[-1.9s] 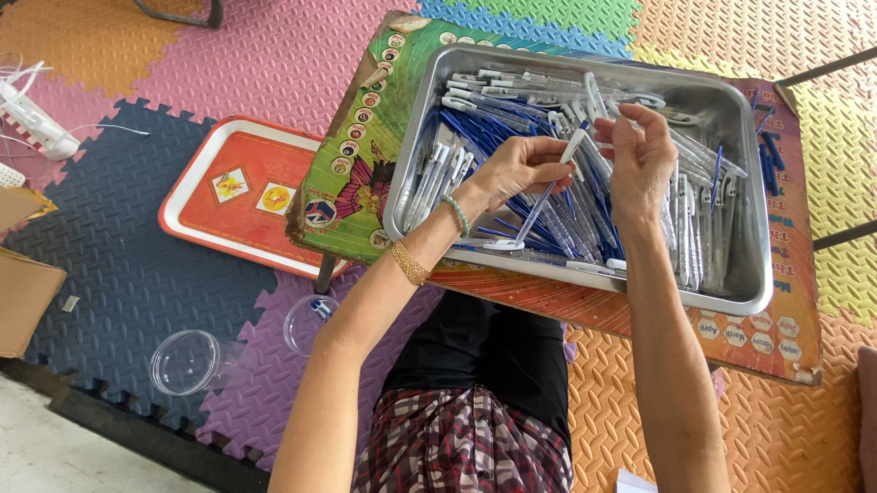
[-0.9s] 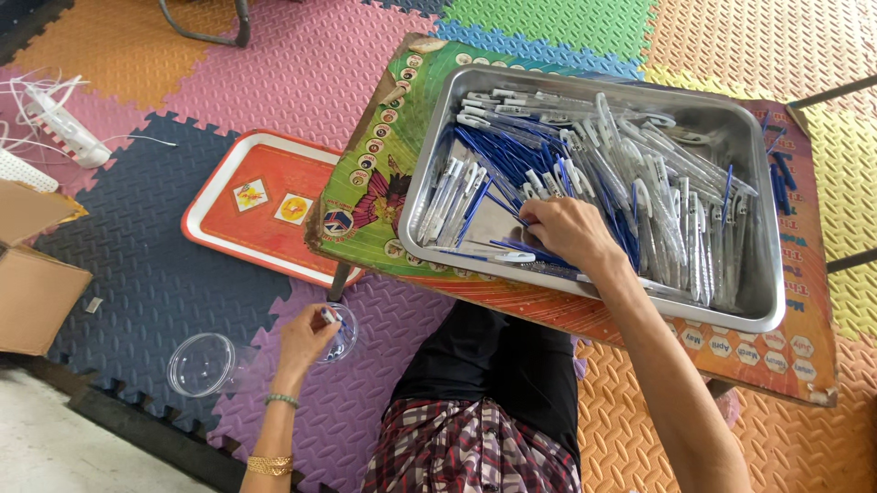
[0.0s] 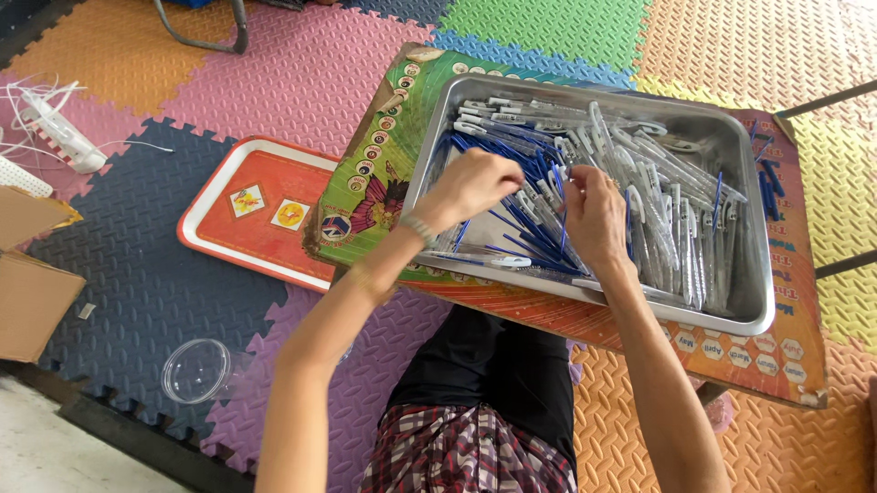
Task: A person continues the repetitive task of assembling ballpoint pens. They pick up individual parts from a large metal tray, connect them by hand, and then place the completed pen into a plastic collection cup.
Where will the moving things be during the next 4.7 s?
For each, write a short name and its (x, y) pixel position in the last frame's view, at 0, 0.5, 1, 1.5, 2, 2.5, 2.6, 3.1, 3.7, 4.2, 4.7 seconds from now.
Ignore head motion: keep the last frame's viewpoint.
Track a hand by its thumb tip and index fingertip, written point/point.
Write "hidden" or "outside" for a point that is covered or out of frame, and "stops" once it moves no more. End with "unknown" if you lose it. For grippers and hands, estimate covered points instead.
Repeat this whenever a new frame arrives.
thin blue ink refill: (563, 205) (600, 194) (597, 198) (581, 186) (596, 187) (591, 186) (591, 186) (567, 187) (551, 187) (515, 118) (480, 97)
clear pen barrel with white clip: hidden hidden hidden hidden hidden hidden hidden hidden hidden (540, 207) (524, 196)
left hand: (517, 185)/(523, 187) (540, 217)/(536, 217) (563, 239)/(573, 237) (531, 194)/(547, 187) (525, 199)/(544, 193) (530, 203)/(546, 197) (531, 204)/(546, 199) (538, 203)/(544, 202) (532, 205)/(536, 204) (516, 158)/(517, 150) (500, 136)/(499, 129)
right hand: (567, 187)/(568, 174) (613, 169)/(618, 156) (613, 169)/(618, 155) (573, 188)/(562, 181) (571, 191)/(557, 193) (565, 194)/(550, 197) (567, 194)/(549, 198) (544, 187)/(556, 167) (554, 186)/(577, 149) (525, 238)/(527, 204) (532, 224)/(531, 203)

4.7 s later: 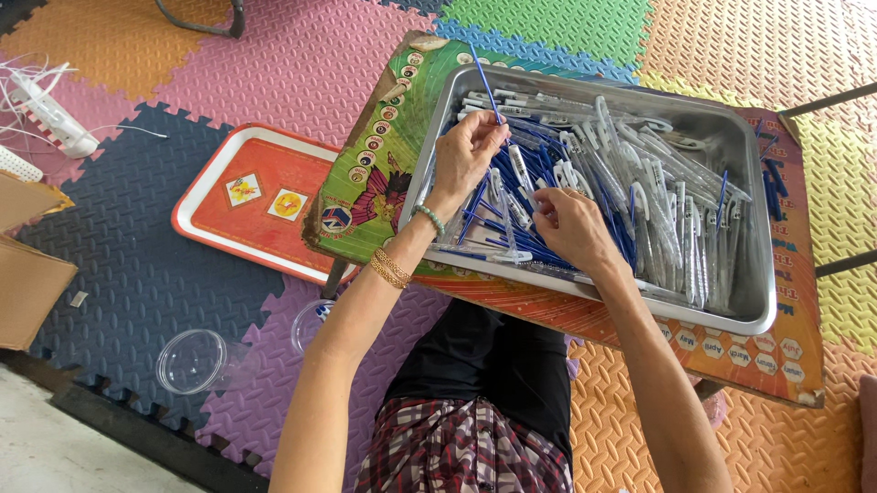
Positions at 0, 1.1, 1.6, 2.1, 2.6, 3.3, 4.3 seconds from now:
thin blue ink refill: (486, 86) (539, 119) hidden hidden hidden hidden hidden
clear pen barrel with white clip: (528, 189) (537, 164) (518, 153) (516, 158) (504, 182) (507, 183) (516, 186)
short blue pen plug: hidden hidden hidden hidden (558, 182) (587, 156) (605, 152)
left hand: (506, 127)/(505, 120) (551, 139)/(553, 117) (525, 123)/(531, 98) (524, 127)/(533, 107) (544, 165)/(547, 152) (549, 166)/(557, 159) (551, 182)/(562, 161)
right hand: (535, 218)/(534, 197) (533, 202)/(537, 178) (559, 220)/(550, 210) (546, 213)/(538, 204) (558, 187)/(557, 180) (608, 153)/(597, 145) (625, 146)/(618, 136)

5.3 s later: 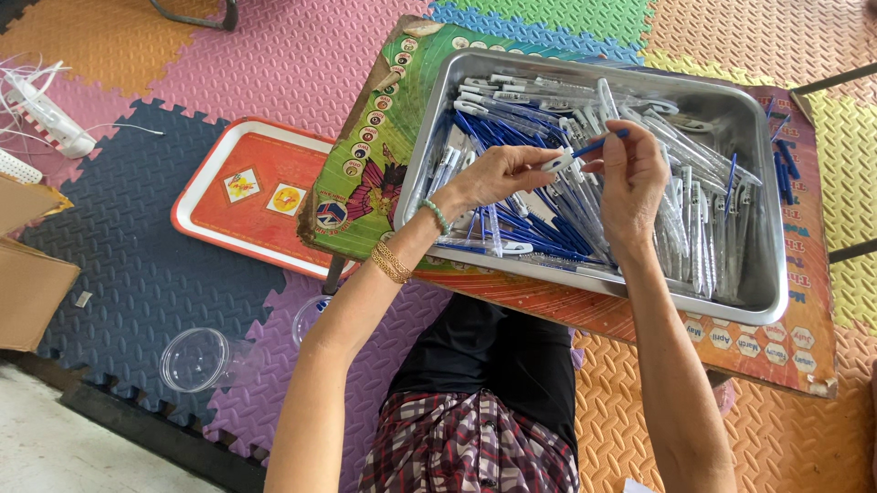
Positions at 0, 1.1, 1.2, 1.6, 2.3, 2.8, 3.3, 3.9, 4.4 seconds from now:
clear pen barrel with white clip: (518, 179) (526, 177) (526, 178) (529, 174) (531, 172) (532, 157) (385, 162) (328, 287) hidden
left hand: (554, 181)/(564, 153) (553, 187)/(567, 164) (552, 186)/(564, 164) (549, 183)/(562, 158) (553, 164)/(564, 157) (552, 150)/(566, 132) (397, 159)/(399, 123) (344, 294)/(337, 284) (320, 290)/(320, 280)
right hand: (613, 134)/(609, 122) (611, 132)/(616, 122) (612, 134)/(618, 123) (612, 134)/(616, 125) (586, 146)/(593, 138) (578, 149)/(587, 124) (520, 203)/(519, 194) (575, 219)/(574, 202) (574, 218)/(577, 209)

